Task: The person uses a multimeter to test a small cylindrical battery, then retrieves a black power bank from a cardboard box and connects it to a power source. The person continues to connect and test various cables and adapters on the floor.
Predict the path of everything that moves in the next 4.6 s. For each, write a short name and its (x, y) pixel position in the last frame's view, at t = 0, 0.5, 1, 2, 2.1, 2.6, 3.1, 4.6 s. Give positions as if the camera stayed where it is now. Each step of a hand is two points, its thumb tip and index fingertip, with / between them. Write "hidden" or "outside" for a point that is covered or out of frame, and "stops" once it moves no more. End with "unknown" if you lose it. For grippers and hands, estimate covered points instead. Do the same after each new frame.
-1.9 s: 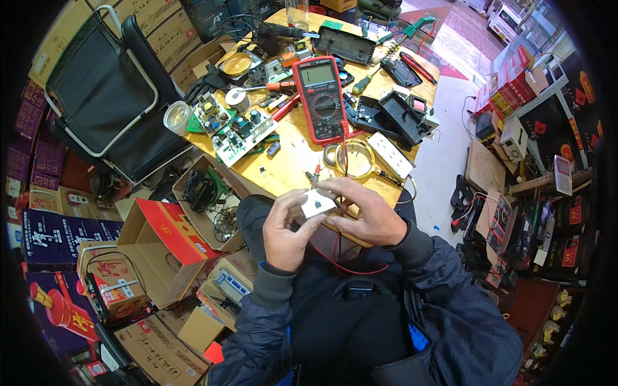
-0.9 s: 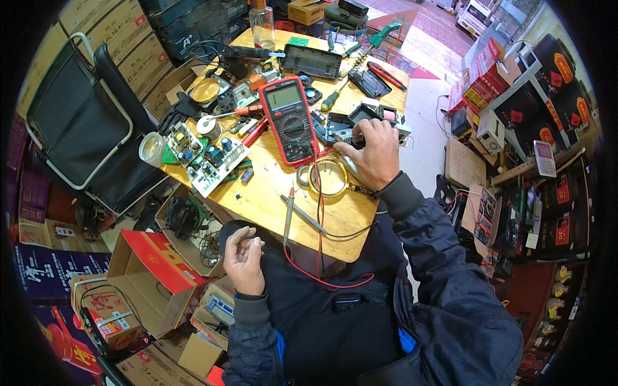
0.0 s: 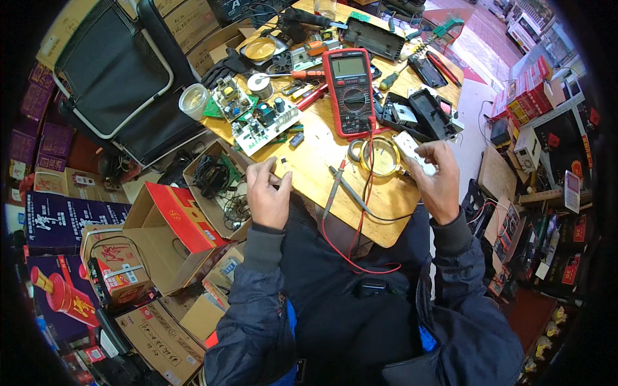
red multimeter probe: (335, 185) (335, 185) (335, 185) (337, 180) (333, 180) (331, 179) (316, 170) (313, 159)
black multimeter probe: (350, 190) (350, 190) (350, 190) (350, 190) (350, 190) (350, 190) (350, 190) (337, 170)
left hand: (289, 176)/(276, 160) (287, 172)/(284, 166) (350, 201)/(346, 188) (332, 188)/(326, 176) (331, 188)/(324, 175) (328, 190)/(322, 177) (319, 181)/(308, 171) (305, 167)/(309, 156)
right hand: (412, 161)/(422, 155) (396, 187)/(404, 178) (368, 189)/(362, 184) (405, 128)/(402, 120) (401, 125)/(397, 117) (399, 128)/(393, 115) (343, 154)/(336, 141) (340, 181)/(343, 164)

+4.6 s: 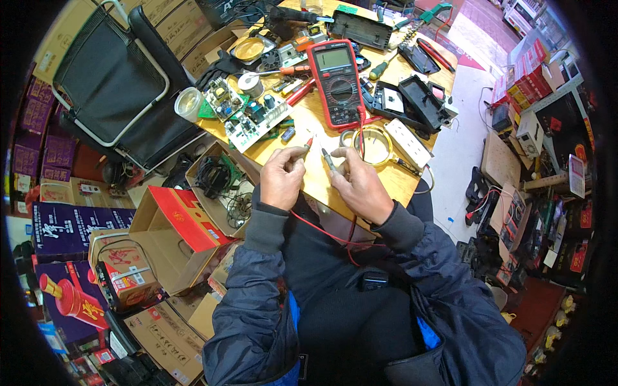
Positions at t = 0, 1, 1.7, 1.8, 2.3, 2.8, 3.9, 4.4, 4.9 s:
black multimeter probe: (329, 162) (328, 159) (331, 150) (331, 151) (331, 152) (330, 151) (321, 154) stops
right hand: (333, 172)/(335, 156) (333, 168)/(332, 158) (335, 159)/(335, 149) (335, 160)/(334, 149) (336, 163)/(333, 150) (335, 164)/(332, 150) (329, 163)/(325, 151) stops

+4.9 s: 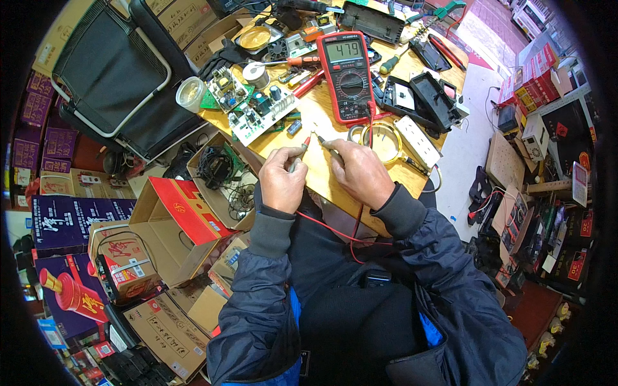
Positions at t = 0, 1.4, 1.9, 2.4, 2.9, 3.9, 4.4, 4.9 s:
red multimeter probe: (301, 152) (294, 148) (295, 147) (302, 150) (311, 152) (317, 176) stops
black multimeter probe: (328, 148) (366, 117) (419, 83) (395, 136) (379, 151) (349, 168) stops
left hand: (298, 160)/(299, 150) (297, 164)/(289, 148) (299, 164)/(290, 148) (305, 161)/(301, 147) (310, 158)/(310, 145) (317, 182)/(317, 168) stops
right hand: (334, 158)/(332, 147) (362, 134)/(369, 132) (410, 92)/(411, 94) (384, 146)/(387, 139) (374, 162)/(377, 151) (353, 178)/(350, 160) (350, 174)/(346, 161) (349, 175)/(343, 159)

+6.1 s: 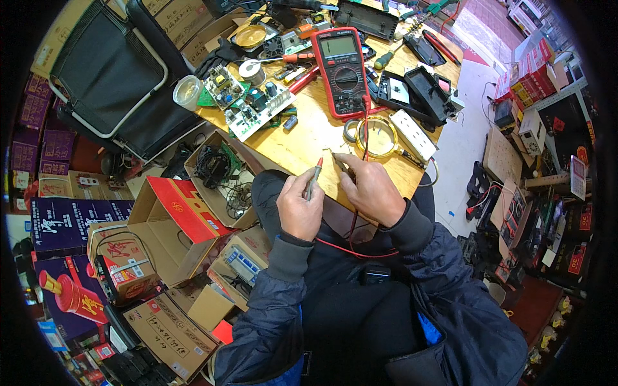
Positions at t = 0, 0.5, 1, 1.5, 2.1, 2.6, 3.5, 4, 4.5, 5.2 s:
red multimeter probe: (314, 178) (313, 177) (312, 171) (311, 170) (309, 171) (311, 169) (355, 199) (353, 183) (372, 173) (370, 167)
black multimeter probe: (342, 165) (341, 166) (342, 166) (342, 167) (343, 169) (337, 173) (361, 204) (364, 188) (382, 174) (382, 167)
small blue cylindrical battery: (291, 123) (291, 123) (291, 123) (291, 123) (291, 123) (291, 123) (291, 123) (291, 123) (297, 129) (358, 176)
left hand: (315, 185)/(313, 170) (314, 185)/(312, 170) (312, 179)/(310, 166) (309, 178)/(309, 166) (307, 178)/(308, 164) (311, 182)/(313, 166) (367, 219)/(368, 215) (359, 196)/(357, 193) (303, 130)/(296, 124) (351, 183)/(351, 167)
right hand: (344, 173)/(339, 157) (343, 175)/(340, 158) (344, 175)/(339, 159) (346, 178)/(342, 159) (346, 178)/(342, 162) (343, 188)/(340, 165) (362, 231)/(362, 177) (364, 211)/(365, 178) (376, 191)/(375, 176) (361, 178)/(360, 167)

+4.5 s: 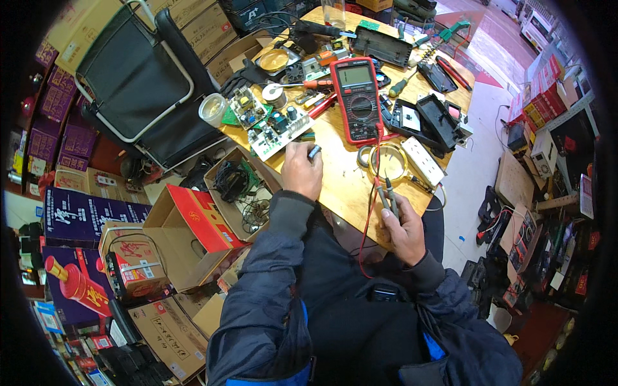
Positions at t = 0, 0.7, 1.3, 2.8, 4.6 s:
small blue cylindrical battery: (314, 152) (368, 199) (368, 197) (328, 143) (331, 146)
left hand: (320, 153)/(313, 147) (362, 205)/(363, 190) (362, 203)/(365, 188) (328, 149)/(321, 144) (422, 253)/(418, 208)
right hand: (386, 213)/(385, 199) (372, 201)/(371, 190) (372, 202)/(373, 188) (375, 198)/(374, 191) unknown

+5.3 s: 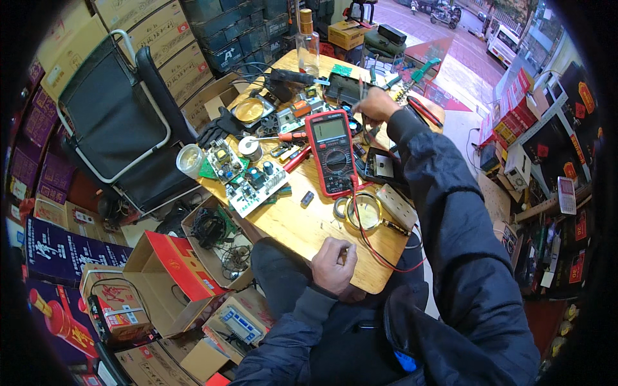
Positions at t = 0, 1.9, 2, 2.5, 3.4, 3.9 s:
left hand: (352, 246)/(348, 247) (305, 204)/(301, 197) stops
right hand: (354, 107)/(365, 115) (335, 264)/(341, 266) stops

